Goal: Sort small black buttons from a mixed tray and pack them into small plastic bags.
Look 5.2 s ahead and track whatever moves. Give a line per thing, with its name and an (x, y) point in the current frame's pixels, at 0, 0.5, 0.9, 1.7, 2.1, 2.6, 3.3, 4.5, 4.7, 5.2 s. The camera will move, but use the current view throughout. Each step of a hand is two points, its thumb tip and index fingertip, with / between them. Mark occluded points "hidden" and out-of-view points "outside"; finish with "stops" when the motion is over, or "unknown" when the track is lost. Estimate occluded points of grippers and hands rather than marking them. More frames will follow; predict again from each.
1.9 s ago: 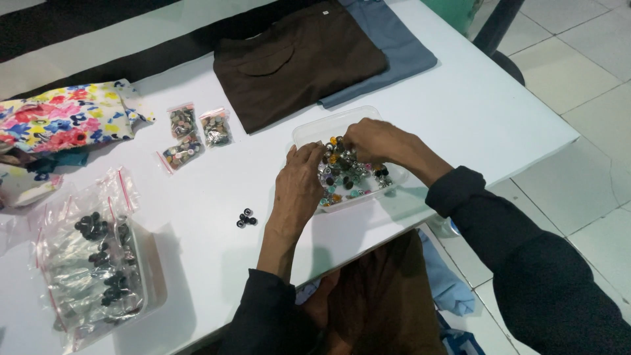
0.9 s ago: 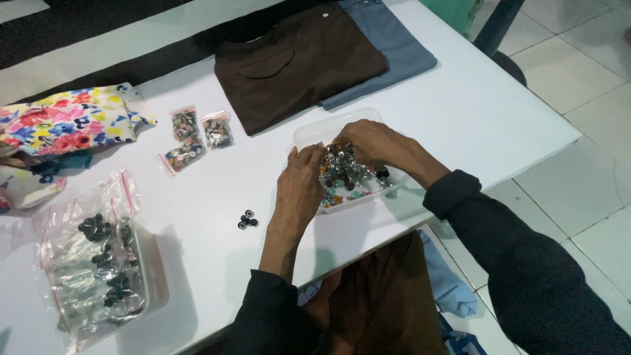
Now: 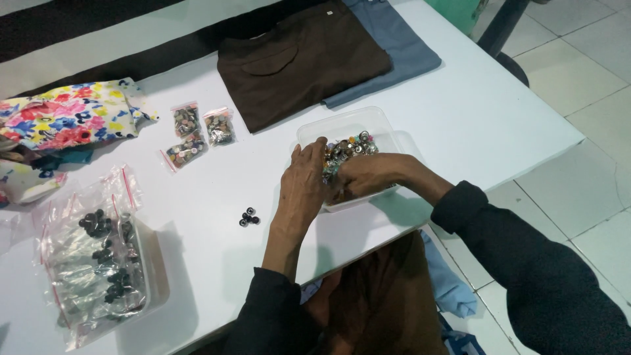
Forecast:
left hand: (323, 178)/(327, 144) (312, 174)/(325, 141) (311, 177)/(325, 140) (310, 174)/(324, 143) (312, 171)/(324, 143) (321, 171)/(334, 156) (346, 164)/(344, 147) (261, 232)/(259, 228) (260, 234)/(260, 226) (253, 238)/(250, 224)
right hand: (344, 196)/(331, 201) (352, 175)/(333, 182) (384, 179)/(370, 194) (384, 162)/(377, 165) (374, 153)/(372, 153) (374, 158)/(370, 158) (347, 156)/(339, 159) (269, 227)/(264, 216) (270, 226)/(266, 214) (269, 229)/(265, 204)

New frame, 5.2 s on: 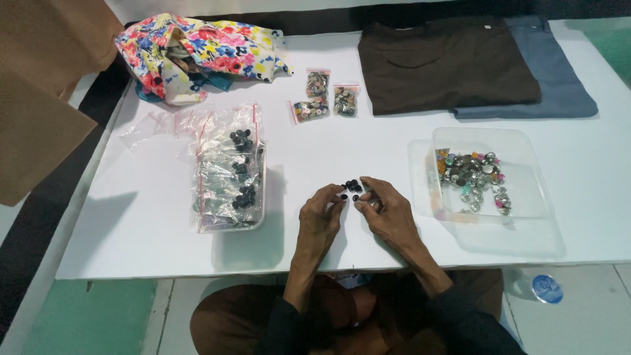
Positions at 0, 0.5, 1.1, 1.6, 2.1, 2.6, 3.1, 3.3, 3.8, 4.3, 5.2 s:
small clear zip bag: hidden hidden hidden hidden hidden hidden hidden hidden (167, 154) (173, 158) (127, 167)
bunch of small black buttons: (353, 185) (352, 187) (349, 190) (347, 190) (342, 193) (340, 172) stops
left hand: (342, 203)/(345, 189) (343, 201)/(349, 185) (345, 202)/(350, 187) (343, 204)/(345, 188) (342, 218)/(342, 197) (296, 268)/(291, 260) (150, 210)/(136, 191) (181, 175)/(177, 154) (200, 170)/(205, 162) (173, 162)/(178, 161) (118, 169)/(118, 172)
right hand: (357, 201)/(362, 178) (357, 201)/(355, 175) (355, 201)/(355, 180) (354, 199)/(354, 179) (356, 209)/(349, 185) (313, 247)/(298, 229) (158, 216)/(118, 199) (159, 169)/(166, 160) (191, 157)/(194, 154) (195, 152)/(192, 148) (127, 140)/(136, 144)

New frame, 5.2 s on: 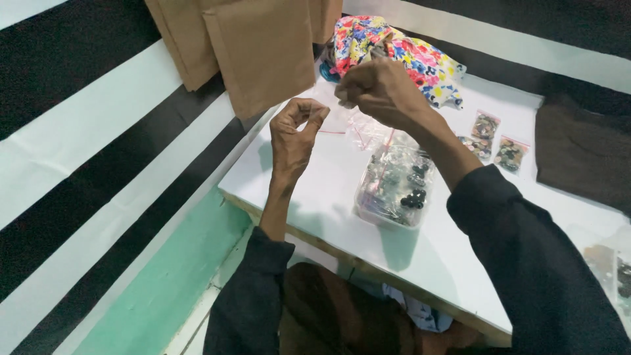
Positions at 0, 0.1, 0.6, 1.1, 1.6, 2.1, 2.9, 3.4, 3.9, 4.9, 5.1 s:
small clear zip bag: (333, 110) (341, 110) (490, 175) (510, 200) (507, 210) (501, 205) (504, 210) (508, 213) (509, 222) (506, 227) (500, 222)
left hand: (325, 109)/(322, 111) (329, 103)/(327, 105) (462, 193)/(462, 187) (484, 221)/(478, 219) (484, 234)/(484, 225) (484, 233)/(484, 223) (495, 240)/(505, 221) (488, 228)/(498, 219) (489, 239)/(521, 224) (491, 233)/(497, 226) (489, 226)/(494, 210)
right hand: (339, 90)/(339, 96) (350, 88)/(348, 94) (512, 162)/(505, 155) (494, 228)/(521, 215) (511, 240)/(522, 228) (498, 238)/(512, 225) (492, 244)/(505, 228) (497, 242)/(521, 225) (496, 264)/(498, 240) (510, 255)/(502, 228) (502, 247)/(497, 220)

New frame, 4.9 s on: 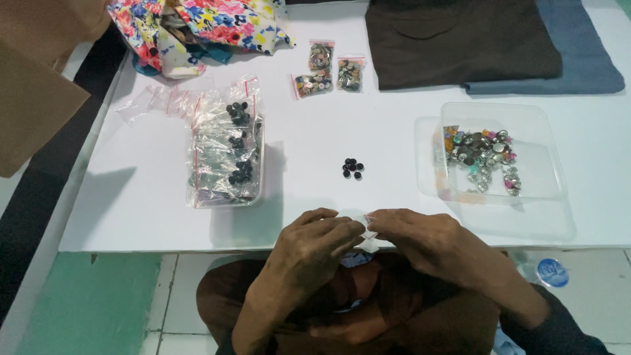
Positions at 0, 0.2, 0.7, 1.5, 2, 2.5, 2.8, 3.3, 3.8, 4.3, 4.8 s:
small clear zip bag: (365, 231) (356, 229) (366, 234) (327, 196) (325, 191) (334, 183) (337, 187) (326, 184) (332, 179) (336, 178) (318, 177)
bunch of small black buttons: (352, 168) (352, 168) (352, 168) (352, 168) (352, 168) (352, 168) (352, 168) (351, 165) (359, 158) (340, 174) (321, 185)
left hand: (360, 236)/(359, 230) (354, 231)/(349, 214) (359, 237)/(356, 226) (316, 199)/(324, 197) (316, 196)/(318, 195) (325, 185)/(328, 182) (334, 185)/(335, 182) (319, 186)/(321, 183) (326, 183)/(328, 180) (331, 182)/(333, 179) (311, 181)/(311, 181)
right hand: (391, 243)/(369, 224) (380, 240)/(364, 216) (386, 236)/(378, 229) (386, 177)/(379, 168) (367, 171)/(364, 161) (365, 171)/(359, 156) (342, 176)/(336, 162) (357, 171)/(354, 153) (360, 164)/(358, 147) (345, 171)/(336, 157) (340, 176)/(335, 171)

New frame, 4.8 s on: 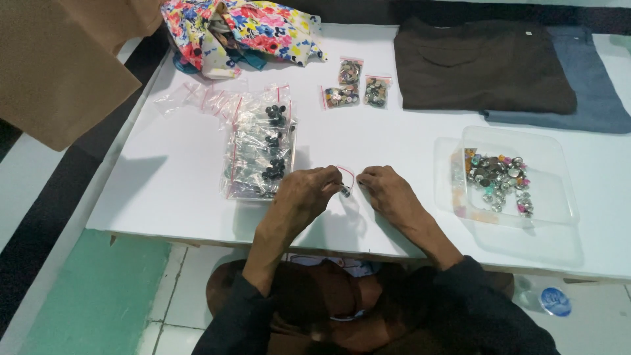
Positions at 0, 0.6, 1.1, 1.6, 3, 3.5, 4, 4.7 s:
small clear zip bag: (345, 182) (357, 182) (356, 184) (360, 177) (362, 181) (297, 135) (271, 128) (267, 126)
bunch of small black buttons: (346, 190) (358, 188) (357, 191) (362, 180) hidden (309, 140) (281, 135) (277, 128)
left hand: (338, 186)/(338, 185) (350, 185)/(353, 182) (353, 186)/(353, 180) (355, 182)/(356, 178) (357, 175)/(356, 173) (274, 126)/(272, 125) (248, 124)/(243, 126) (244, 120)/(236, 117)
right hand: (362, 185)/(357, 180) (367, 175)/(357, 166) (360, 180)/(346, 164) (360, 190)/(366, 149) (366, 189)/(366, 155) (320, 127)/(323, 115) (295, 125)/(298, 108) (283, 134)/(288, 115)

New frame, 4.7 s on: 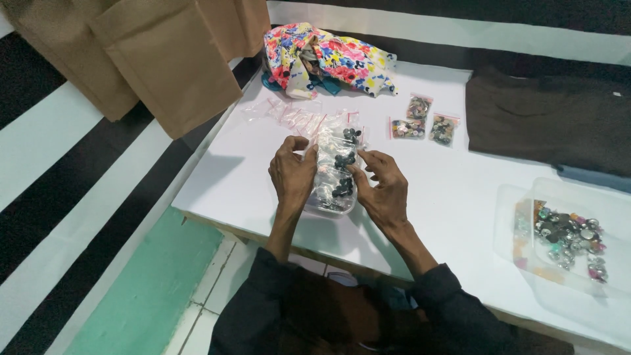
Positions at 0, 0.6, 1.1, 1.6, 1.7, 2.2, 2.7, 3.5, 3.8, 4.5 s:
left hand: (316, 148)/(308, 144) (319, 147)/(308, 141) (316, 147)/(303, 141) (315, 142)/(308, 135) (330, 146)/(328, 138) (524, 241)/(531, 230) (527, 234)/(539, 228) (567, 221)/(580, 216) (562, 237)/(569, 231) (566, 232)/(610, 216)
right hand: (350, 167)/(358, 151) (350, 170)/(362, 149) (351, 170)/(364, 149) (386, 170)/(396, 154) (398, 175)/(406, 161) (579, 223)/(567, 211) (581, 249)/(573, 237) (600, 240)/(582, 231) (595, 247)/(584, 241) (624, 240)/(610, 226)

